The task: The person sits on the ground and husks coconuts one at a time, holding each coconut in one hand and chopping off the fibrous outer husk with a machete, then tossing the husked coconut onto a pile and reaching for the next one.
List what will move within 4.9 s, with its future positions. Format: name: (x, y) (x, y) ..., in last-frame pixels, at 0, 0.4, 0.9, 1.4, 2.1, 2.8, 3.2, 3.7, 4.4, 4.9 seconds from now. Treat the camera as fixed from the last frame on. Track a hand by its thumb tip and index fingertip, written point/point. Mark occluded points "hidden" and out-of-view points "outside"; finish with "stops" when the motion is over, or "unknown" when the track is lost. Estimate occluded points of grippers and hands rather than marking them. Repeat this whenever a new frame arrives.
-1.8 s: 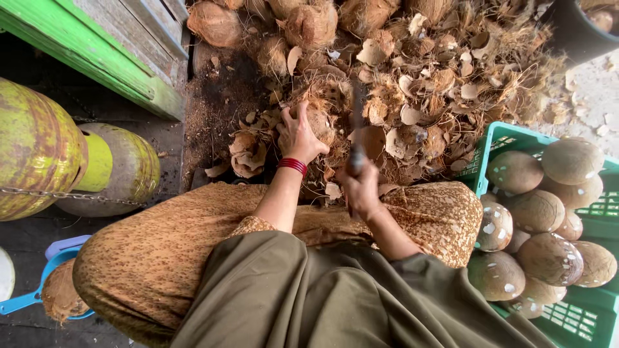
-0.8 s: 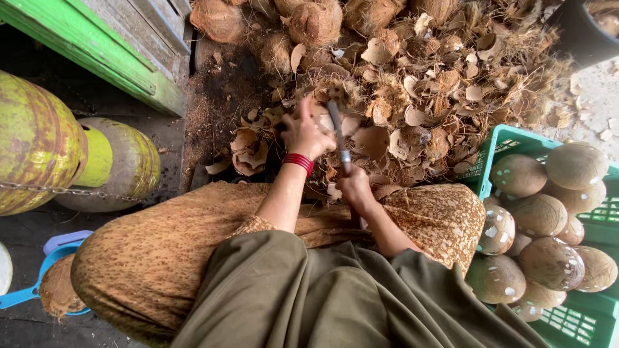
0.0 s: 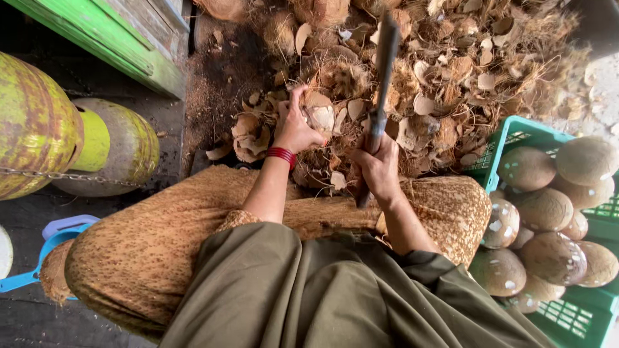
machete with a dark handle: (379, 111) (350, 135) (355, 140) (352, 143) (351, 140) (355, 133) (399, 116) (361, 143) (368, 150) (354, 155)
brown coconut with cracked shell: (313, 114) (310, 111) (309, 112) (307, 111) (313, 110) (326, 104) (334, 107) (325, 117) (317, 123) (319, 125)
left hand: (324, 142)/(308, 85) (324, 136)/(293, 80) (324, 142)/(306, 89) (323, 138)/(302, 88) (328, 139)/(313, 89) (341, 137)/(319, 83) (341, 139)/(335, 85) (335, 146)/(323, 101) (337, 146)/(310, 102) (342, 141)/(319, 106)
right hand: (354, 155)/(359, 156) (340, 165)/(347, 162) (345, 162)/(348, 159) (340, 170)/(344, 168) (339, 165)/(343, 161) (344, 165)/(345, 154) (359, 150)/(364, 154) (346, 172)/(354, 169) (352, 174)/(356, 170) (337, 183)/(345, 178)

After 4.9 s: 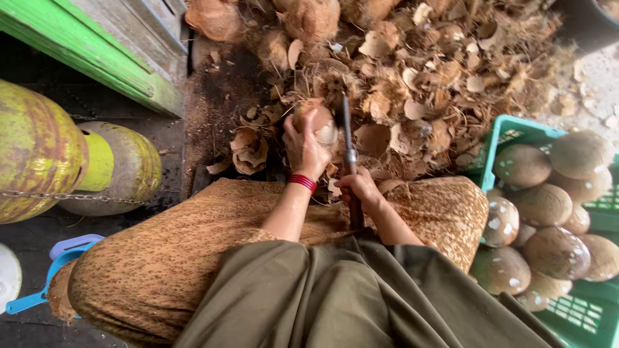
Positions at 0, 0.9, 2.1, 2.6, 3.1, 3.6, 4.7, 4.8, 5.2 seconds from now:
machete with a dark handle: (350, 155) (355, 152) (337, 133) (339, 118) (350, 137) (325, 156) (344, 152) (338, 156) (344, 156)
brown coconut with cracked shell: (314, 128) (306, 128) (293, 128) (292, 125) (303, 128) (296, 137) (306, 131) (304, 132) (302, 144)
left hand: (338, 141)/(313, 109) (323, 146)/(287, 110) (309, 149)/(280, 108) (308, 144)/(281, 105) (316, 148)/(295, 106) (313, 156)/(283, 114) (320, 156)/(290, 110) (317, 159)/(291, 112) (311, 171)/(290, 123)
right hand: (335, 183)/(343, 177) (341, 179)/(348, 178) (327, 166)/(334, 162) (323, 156)/(334, 159) (337, 175)/(345, 173) (325, 185)/(329, 183) (339, 181)/(344, 177) (336, 185)/(339, 180) (336, 185)/(342, 183)

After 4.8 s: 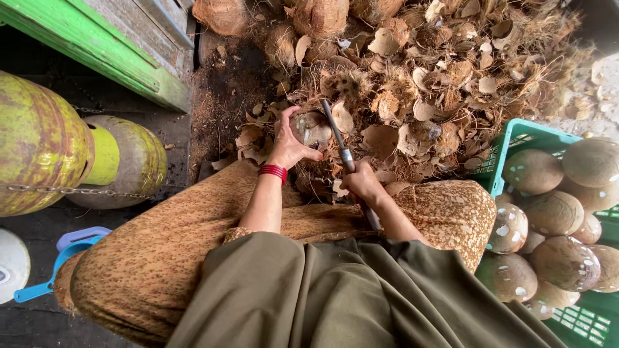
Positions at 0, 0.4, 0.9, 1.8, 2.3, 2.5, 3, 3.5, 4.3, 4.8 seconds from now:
machete with a dark handle: (345, 155) (352, 154) (394, 140) (345, 160) (345, 156) (343, 157) (348, 148) (365, 124) (357, 148) (345, 142)
brown coconut with cracked shell: (310, 129) (308, 140) (301, 125) (307, 136) (313, 136) (314, 135) (304, 121) (320, 119) (310, 118) (313, 114)
left hand: (324, 156)/(298, 107) (316, 169)/(297, 120) (320, 137)/(282, 126) (318, 164)/(304, 114) (323, 144)/(315, 109) (321, 147)/(309, 109) (319, 137)/(293, 100) (329, 139)/(314, 97) (319, 144)/(305, 100) (312, 133)/(314, 92)
right hand: (342, 184)/(345, 179) (342, 184)/(349, 182) (385, 170)/(388, 164) (333, 180)/(340, 178) (341, 178)/(346, 169) (338, 183)/(344, 181) (340, 174)/(341, 171) (350, 161)/(354, 161) (347, 171)/(350, 166) (333, 168)/(337, 164)

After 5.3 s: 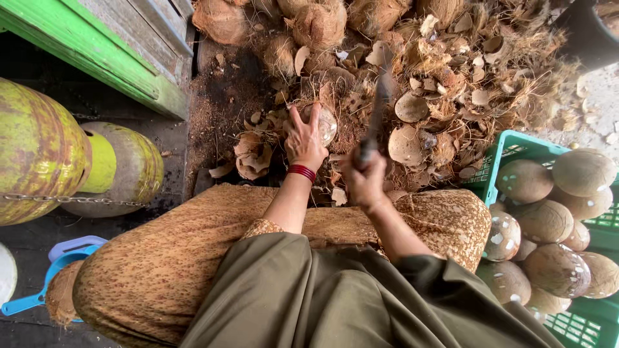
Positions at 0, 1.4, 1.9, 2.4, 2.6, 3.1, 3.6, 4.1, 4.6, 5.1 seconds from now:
machete with a dark handle: (371, 130) (343, 157) (344, 160) (354, 150) (349, 163) (351, 164) (371, 137) (346, 163) (346, 146) (372, 155)
brown coconut with cracked shell: (315, 127) (309, 131) (308, 133) (314, 139) (308, 138) (313, 138) (313, 133) stops
left hand: (314, 147)/(315, 100) (325, 153)/(299, 112) (322, 155)/(292, 118) (325, 161)/(300, 125) (322, 162)/(295, 122) (324, 161)/(299, 120) (324, 150)/(307, 116) (320, 149)/(291, 116) (326, 156)/(305, 111) (320, 156)/(301, 112)
right hand: (344, 166)/(347, 165) (332, 182)/(339, 180) (337, 185)/(340, 180) (343, 178)/(347, 176) (339, 190)/(345, 186) (338, 193)/(343, 189) (342, 168)/(349, 171) (336, 183)/(343, 185) (336, 169)/(340, 169) (360, 182)/(364, 176)

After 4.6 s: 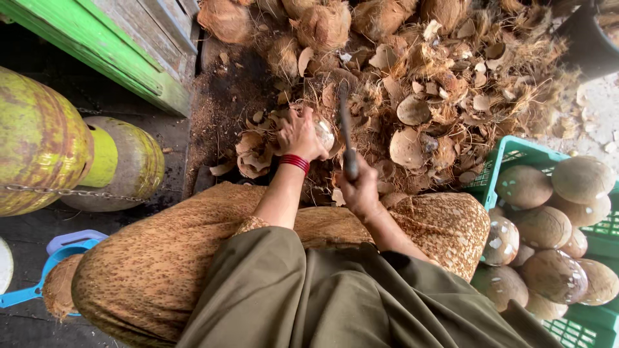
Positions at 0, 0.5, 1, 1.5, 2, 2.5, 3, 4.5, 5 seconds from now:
machete with a dark handle: (348, 147) (373, 157) (388, 135) (360, 163) (368, 136) (357, 155) (361, 163) (366, 161) (358, 169)
brown coconut with cracked shell: (312, 135) (311, 133) (320, 136) (316, 136) (316, 132) (314, 135) (328, 136) (336, 129) (331, 128)
left hand: (327, 157)/(308, 111) (321, 156)/(304, 112) (333, 152)/(320, 110) (329, 159)/(313, 116) (326, 157)/(309, 111) (330, 150)/(308, 113) (338, 163)/(335, 118) (348, 159)/(338, 107) (338, 153)/(329, 106)
right hand: (337, 170)/(342, 169) (361, 184)/(365, 178) (375, 161)/(376, 158) (351, 190)/(355, 188) (352, 175)/(362, 176) (347, 187)/(351, 185) (344, 189)/(351, 190) (348, 189)/(357, 194) (339, 194)/(349, 192)

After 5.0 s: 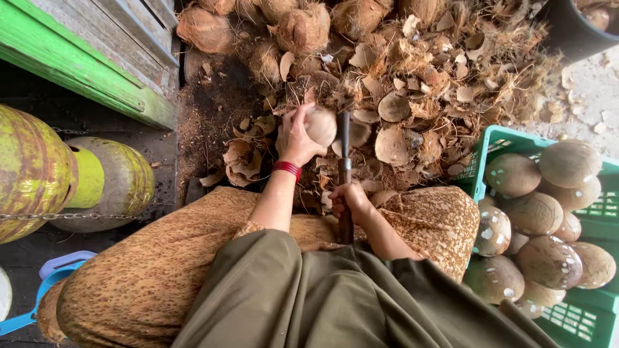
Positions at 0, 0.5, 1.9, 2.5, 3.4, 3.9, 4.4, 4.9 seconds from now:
machete with a dark handle: (345, 166) (343, 166) (324, 164) (365, 134) (336, 161) (335, 162) (333, 152) (350, 157)
brown coconut with cracked shell: (316, 128) (301, 130) (293, 142) (306, 152) (300, 140) (299, 140) (295, 143) (285, 138)
left hand: (325, 152)/(312, 105) (314, 149)/(293, 108) (314, 157)/(283, 122) (319, 174)/(298, 130) (309, 162)/(300, 118) (310, 163)/(297, 118) (305, 166)/(292, 122) (284, 152)/(273, 119)
right hand: (329, 193)/(339, 190) (335, 199)/(339, 191) (327, 198)/(333, 190) (341, 186)/(352, 191) (322, 191)/(327, 187) (325, 193)/(328, 190) (326, 187)/(335, 184) (341, 187)/(346, 181)

